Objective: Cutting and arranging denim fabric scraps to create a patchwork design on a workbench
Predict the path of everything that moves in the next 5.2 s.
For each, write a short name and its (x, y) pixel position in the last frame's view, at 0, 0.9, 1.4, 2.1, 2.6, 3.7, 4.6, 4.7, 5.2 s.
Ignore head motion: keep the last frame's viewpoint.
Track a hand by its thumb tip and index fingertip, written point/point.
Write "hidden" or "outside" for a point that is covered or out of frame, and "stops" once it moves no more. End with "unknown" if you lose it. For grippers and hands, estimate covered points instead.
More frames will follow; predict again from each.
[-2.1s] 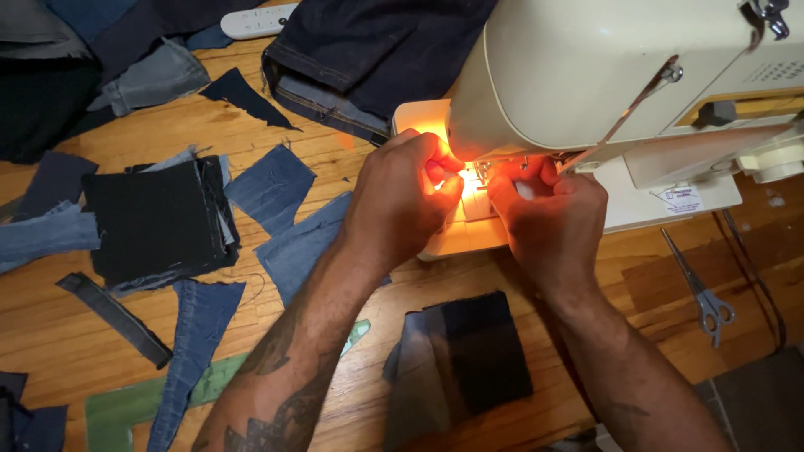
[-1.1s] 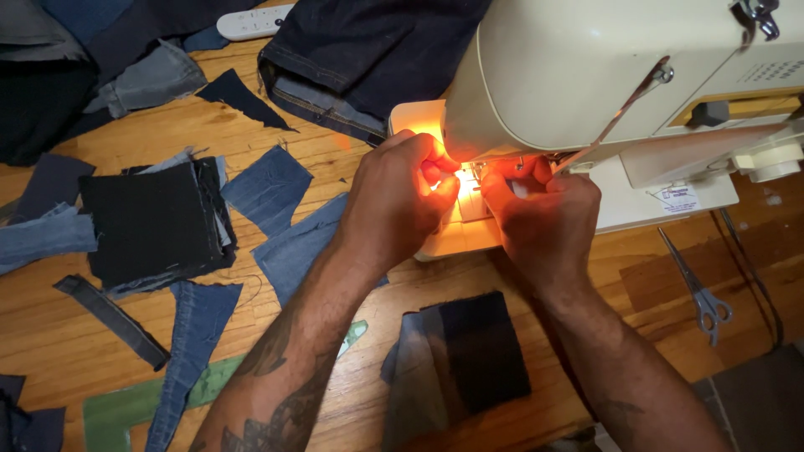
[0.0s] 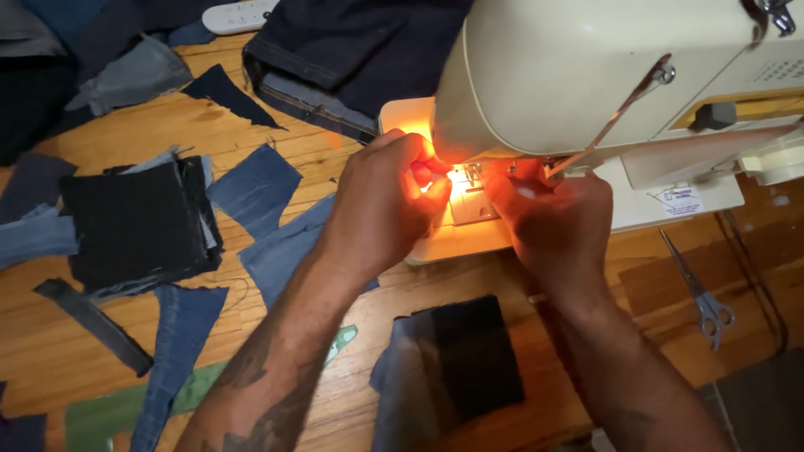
left hand: (436, 179)/(426, 180) (430, 181)/(423, 183) (434, 185)/(420, 188) (431, 181)/(419, 184) (441, 176)/(425, 181) (448, 177)/(414, 196) (428, 187)/(415, 181) (424, 189)/(413, 182) (385, 179)/(375, 184)
right hand: (491, 180)/(517, 198) (487, 177)/(503, 185) (487, 182)/(502, 197) (481, 179)/(501, 197) (494, 179)/(528, 199) (489, 180)/(497, 153) (491, 175)/(517, 164) (483, 174)/(526, 175) (497, 161)/(518, 164)

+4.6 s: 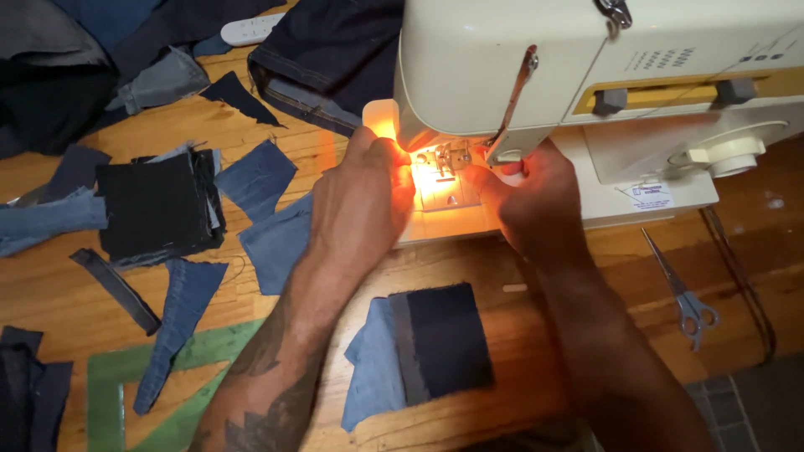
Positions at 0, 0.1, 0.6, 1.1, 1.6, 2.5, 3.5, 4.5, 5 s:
denim patchwork strip: (417, 349) (417, 349) (417, 349) (417, 349) (417, 349) (417, 349) (435, 368) (425, 386) (427, 395)
left hand: (404, 178)/(394, 172) (400, 179)/(392, 174) (365, 170)/(357, 174) (344, 188)/(339, 201) (368, 189)/(365, 167) (444, 206)/(411, 138) (433, 337)/(425, 329) (430, 375)/(412, 361) (464, 392)/(460, 372)
right hand: (460, 167)/(486, 158) (452, 166)/(494, 168) (466, 155)/(487, 158) (451, 156)/(468, 152) (473, 164)/(485, 173) (495, 171)/(497, 177) (454, 322)/(466, 308) (520, 346)/(504, 350) (456, 363)/(461, 351)

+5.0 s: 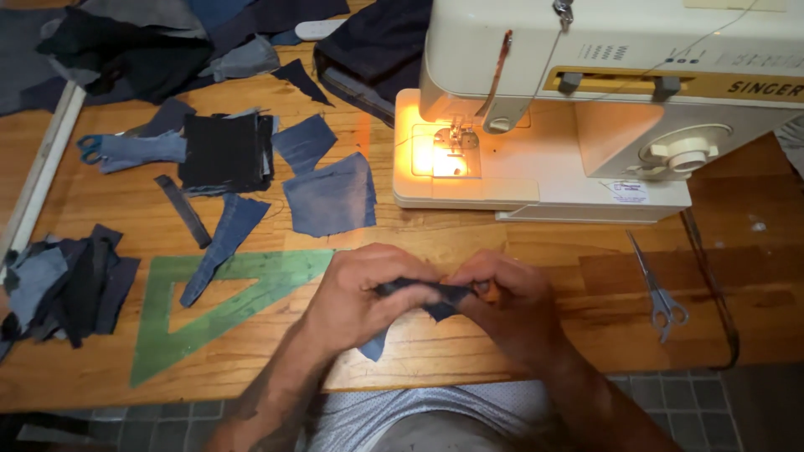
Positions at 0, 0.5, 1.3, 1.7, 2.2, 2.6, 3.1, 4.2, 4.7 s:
denim patchwork strip: (412, 299) (402, 299) (424, 212) (416, 191) (433, 188) (387, 165) (385, 163) (388, 169) (403, 175)
left hand: (440, 295)/(439, 279) (391, 265)/(390, 253) (444, 167)/(440, 163) (453, 144)/(425, 128) (443, 170)/(446, 146) (443, 173)/(443, 146) (440, 174)/(441, 147) (443, 177)/(443, 150) (403, 216)/(407, 187)
right hand: (441, 293)/(445, 279) (453, 290)/(457, 285) (457, 240)/(456, 217) (462, 172)/(456, 157) (456, 181)/(451, 156) (529, 162)/(529, 166) (526, 162)/(528, 170) (514, 156)/(520, 178) (461, 207)/(446, 196)

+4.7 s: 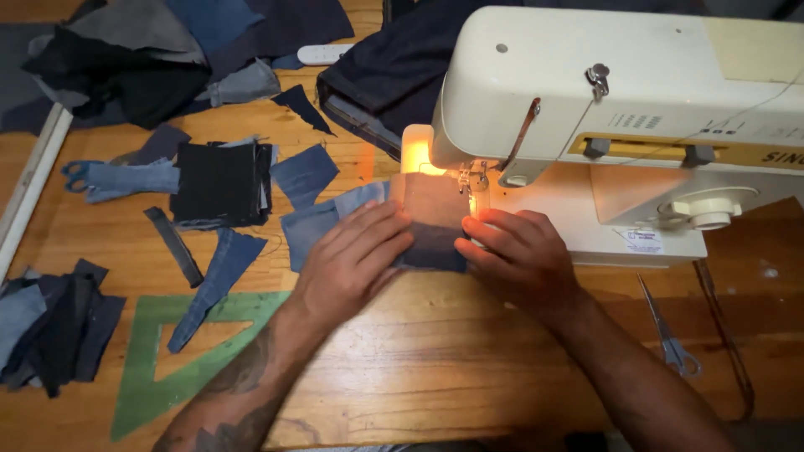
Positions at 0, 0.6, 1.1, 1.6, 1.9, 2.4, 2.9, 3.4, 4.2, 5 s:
denim patchwork strip: (415, 223) (418, 220) (420, 220) (419, 219) (428, 223) (439, 225) (435, 224) (435, 215) (436, 198) (438, 184)
left hand: (414, 267)/(418, 236) (401, 264)/(414, 262) (402, 265)/(416, 263) (399, 267)/(413, 266) (434, 267)/(435, 235) (460, 226)/(457, 197) (454, 223)/(454, 198) (455, 218)/(452, 193) (461, 201)/(452, 168) (451, 193)/(448, 148)
right hand: (474, 253)/(458, 242) (481, 254)/(462, 249) (478, 255)/(463, 252) (480, 256)/(467, 256) (477, 259)/(469, 258) (477, 256)/(472, 260) (476, 255)/(471, 255) (473, 251)/(466, 245) (472, 256)/(475, 244) (474, 260)/(474, 244)

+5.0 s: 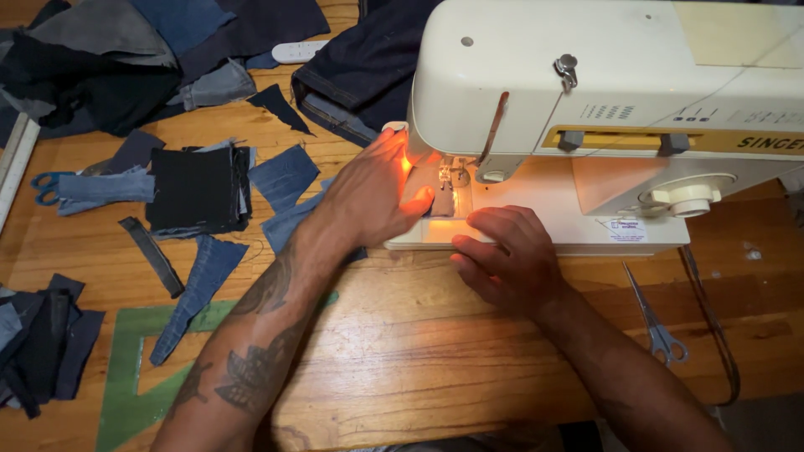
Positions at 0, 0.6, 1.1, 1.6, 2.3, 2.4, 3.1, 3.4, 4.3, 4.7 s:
denim patchwork strip: (418, 181) (421, 167) (418, 155) (417, 152) (377, 181) (377, 181) (357, 245) (361, 247) (355, 241) (358, 239)
gray-handled scissors: (655, 324) (655, 324) (655, 324) (655, 324) (655, 324) (655, 324) (622, 351) (600, 383) (443, 286) (425, 253)
left hand: (431, 190)/(427, 145) (434, 182)/(437, 130) (432, 186)/(436, 111) (441, 170)/(437, 99) (395, 48)/(458, 31) (402, 74)/(425, 48) (392, 202)/(393, 209) (399, 208)/(399, 215) (400, 204)/(399, 211) (398, 202)/(401, 203)
right hand: (455, 258)/(453, 241) (454, 259)/(454, 239) (456, 259)/(454, 241) (459, 258)/(456, 242) (477, 330)/(476, 323) (502, 334)/(502, 311) (634, 375)/(627, 349) (617, 408)/(606, 369) (460, 333)/(444, 298) (429, 278)/(418, 248)

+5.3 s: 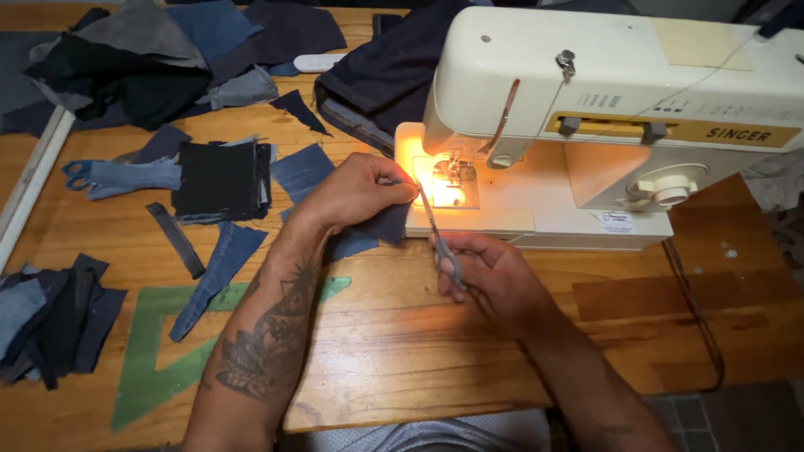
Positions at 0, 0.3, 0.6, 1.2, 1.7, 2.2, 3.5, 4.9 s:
denim patchwork strip: (381, 223) (379, 223) (380, 224) (405, 257) (421, 367) (415, 368) (381, 374) (378, 356)
gray-handled scissors: (440, 242) (439, 240) (441, 249) (493, 329) (492, 346) (490, 373) stops
left hand: (415, 190)/(417, 192) (415, 192)/(418, 193) (414, 192)/(417, 193) (439, 213)/(443, 201) (438, 298)/(442, 303) (401, 376)/(406, 364) (391, 400)/(376, 328) (165, 160)/(162, 154)
right hand: (443, 264)/(432, 241) (448, 261)/(433, 241) (449, 274)/(436, 248) (492, 334)/(494, 298) (458, 354)/(436, 356) (466, 341)/(475, 333) (501, 358)/(495, 329) (466, 380)/(463, 336)

